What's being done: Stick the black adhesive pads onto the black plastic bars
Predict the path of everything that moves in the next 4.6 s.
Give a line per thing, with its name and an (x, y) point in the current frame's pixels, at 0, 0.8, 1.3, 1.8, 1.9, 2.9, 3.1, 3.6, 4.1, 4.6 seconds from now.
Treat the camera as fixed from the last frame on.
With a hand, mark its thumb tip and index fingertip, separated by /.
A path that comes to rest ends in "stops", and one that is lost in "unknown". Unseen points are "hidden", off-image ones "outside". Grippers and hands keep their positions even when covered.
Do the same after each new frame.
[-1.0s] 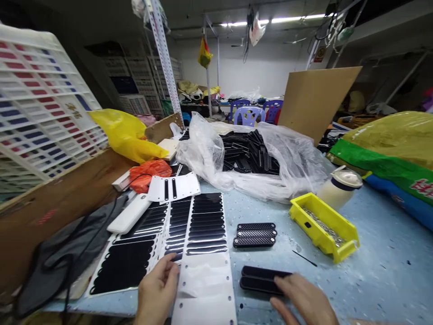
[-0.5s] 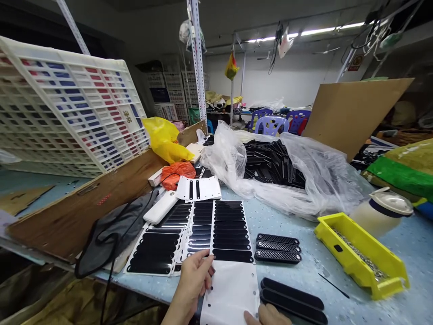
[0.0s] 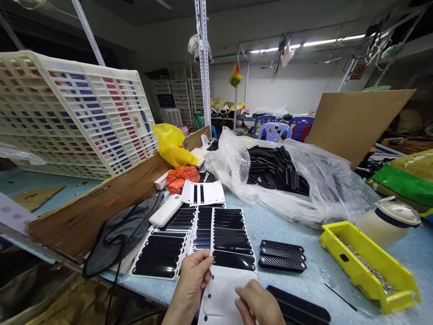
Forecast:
white backing sheet with black pads: (230, 269) (226, 250) (222, 257) (220, 249) stops
black adhesive pad: (233, 266) (228, 259) (270, 253) (281, 269) (282, 272) (286, 261) (306, 254) (290, 257) (281, 264) (280, 266)
left hand: (217, 255)/(214, 261) (223, 260)/(222, 270) (208, 249)/(205, 257) (253, 251)/(253, 272) (261, 254)/(257, 274) (269, 249)/(263, 263) (261, 253)/(258, 256) (264, 261)/(270, 262) (266, 265)/(272, 264) (267, 266)/(272, 265)
right hand: (236, 291)/(231, 283) (219, 255)/(225, 264) (287, 248)/(285, 253) (316, 283)/(305, 278) (319, 289)/(308, 282) (310, 269)/(302, 269) (317, 262)/(309, 261) (310, 267)/(305, 266) (302, 272)/(296, 271) (300, 271)/(294, 273)

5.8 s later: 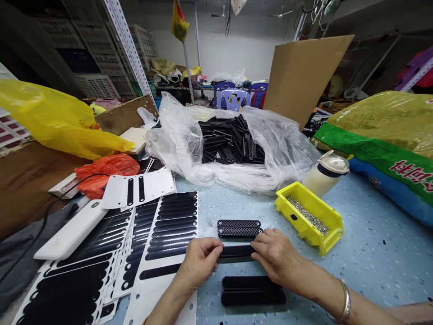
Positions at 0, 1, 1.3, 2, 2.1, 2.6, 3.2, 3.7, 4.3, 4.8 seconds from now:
black adhesive pad: (237, 251) (237, 250) (238, 249) (239, 249) (239, 249) (245, 248) (246, 248) (246, 250) (249, 249) (251, 249)
black plastic bar: (237, 254) (237, 252) (238, 251) (239, 251) (239, 251) (245, 250) (246, 250) (246, 251) (249, 251) (251, 251)
left hand: (225, 248)/(226, 252) (226, 246)/(224, 252) (226, 246)/(225, 251) (227, 245)/(224, 251) (227, 245)/(225, 251) (227, 244)/(225, 249) (233, 250)/(239, 242) (241, 251)/(248, 242) (240, 250)/(251, 245) (238, 252)/(247, 250)
right hand: (254, 251)/(254, 258) (254, 252)/(253, 254) (254, 253)/(253, 254) (255, 253)/(252, 251) (255, 251)/(250, 251) (268, 257)/(263, 236) (266, 233)/(261, 245) (265, 257)/(259, 244) (266, 253)/(259, 260) (278, 229)/(266, 240)

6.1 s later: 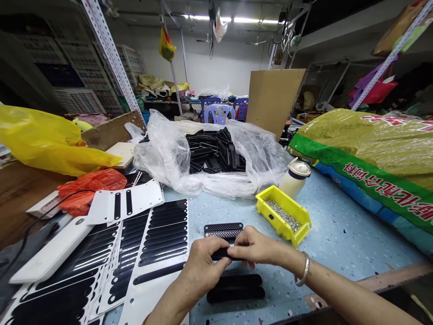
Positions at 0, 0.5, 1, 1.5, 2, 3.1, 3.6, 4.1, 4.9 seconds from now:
black adhesive pad: (229, 252) (227, 248) (218, 261) (224, 256) (227, 249) (233, 266) (234, 265) (232, 263) (226, 265)
black plastic bar: (229, 253) (227, 248) (218, 262) (224, 257) (227, 250) (233, 267) (234, 266) (232, 264) (226, 266)
left hand: (226, 257)/(234, 254) (220, 253)/(226, 248) (222, 239)/(229, 247) (234, 250)/(232, 252) (227, 251)/(227, 256) (215, 255)/(214, 273) (212, 303)/(218, 261) (222, 296)/(224, 260) (219, 287)/(223, 261)
right hand: (227, 247)/(240, 263) (238, 234)/(236, 247) (235, 231)/(229, 238) (228, 235)/(227, 241) (238, 229)/(235, 229) (247, 253)/(257, 272) (257, 311)/(252, 255) (244, 296)/(242, 256) (228, 288)/(226, 263)

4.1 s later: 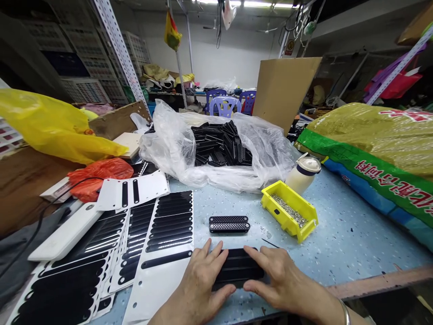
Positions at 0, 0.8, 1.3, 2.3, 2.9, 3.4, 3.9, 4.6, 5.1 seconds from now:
left hand: (226, 284)/(228, 251) (223, 275)/(227, 251) (224, 278)/(224, 250) (131, 271)/(138, 263) (212, 251)/(221, 259) (213, 250)/(219, 258) (215, 248)/(221, 256) unknown
right hand: (247, 285)/(246, 248) (232, 277)/(230, 253) (263, 250)/(263, 258) (175, 314)/(172, 305) (218, 251)/(219, 252) (247, 249)/(247, 254) (251, 248)/(254, 252) (257, 266)/(252, 249) (260, 251)/(252, 248)

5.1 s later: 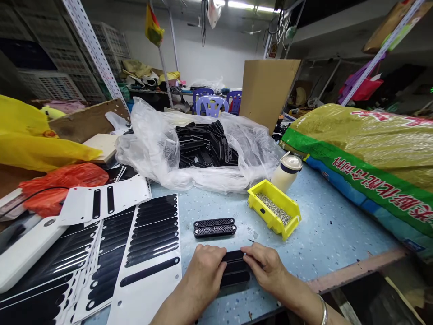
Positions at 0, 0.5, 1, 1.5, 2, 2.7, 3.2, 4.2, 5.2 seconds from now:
black adhesive pad: (227, 256) (228, 256) (229, 255) (223, 249) (224, 250) (215, 241) (218, 260) (200, 295) (201, 303)
black plastic bar: (227, 257) (228, 257) (229, 256) (223, 250) (224, 251) (216, 242) (218, 260) (200, 295) (201, 303)
left hand: (220, 261)/(227, 261) (225, 262)/(234, 254) (223, 254)/(229, 251) (222, 251)/(228, 253) (222, 251)/(228, 254) (219, 241)/(225, 236) (194, 236)/(195, 214) (196, 280)/(193, 267) (199, 290)/(194, 282)
right hand: (247, 254)/(238, 252) (249, 278)/(242, 253) (242, 249)/(239, 255) (234, 236)/(232, 240) (228, 244)/(234, 244) (235, 232)/(237, 234) (218, 267)/(201, 243) (203, 310)/(187, 287) (207, 320)/(199, 280)

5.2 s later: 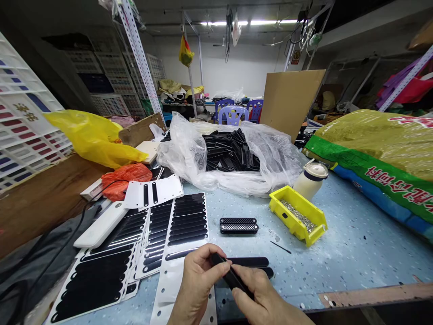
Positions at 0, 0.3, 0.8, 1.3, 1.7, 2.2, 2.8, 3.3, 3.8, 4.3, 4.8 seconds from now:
white backing sheet with black pads: (187, 249) (187, 249) (187, 249) (187, 249) (187, 249) (187, 249) (187, 249) (187, 249) (189, 252) (185, 263) (186, 258)
black adhesive pad: (231, 277) (238, 255) (242, 241) (238, 243) (239, 249) (242, 243) (244, 253) (236, 263) stops
black plastic bar: (231, 277) (238, 256) (242, 242) (238, 244) (239, 250) (242, 245) (244, 254) (236, 263) stops
left hand: (231, 264)/(226, 259) (223, 233)/(221, 238) (226, 232)/(228, 235) (237, 235)/(237, 228) (245, 245)/(252, 248) (228, 248)/(230, 250) (227, 249)/(235, 255) (152, 268)/(151, 273) (162, 248)/(168, 246) (164, 257)/(166, 263) (167, 263)/(166, 273)
right hand: (235, 292)/(227, 261) (242, 269)/(237, 253) (253, 248)/(249, 243) (244, 259)/(237, 245) (258, 234)/(245, 224) (257, 250)/(251, 245) (258, 239)/(271, 254) (226, 256)/(221, 259) (198, 270)/(196, 271) (192, 263)/(184, 261) (173, 273)/(172, 274)

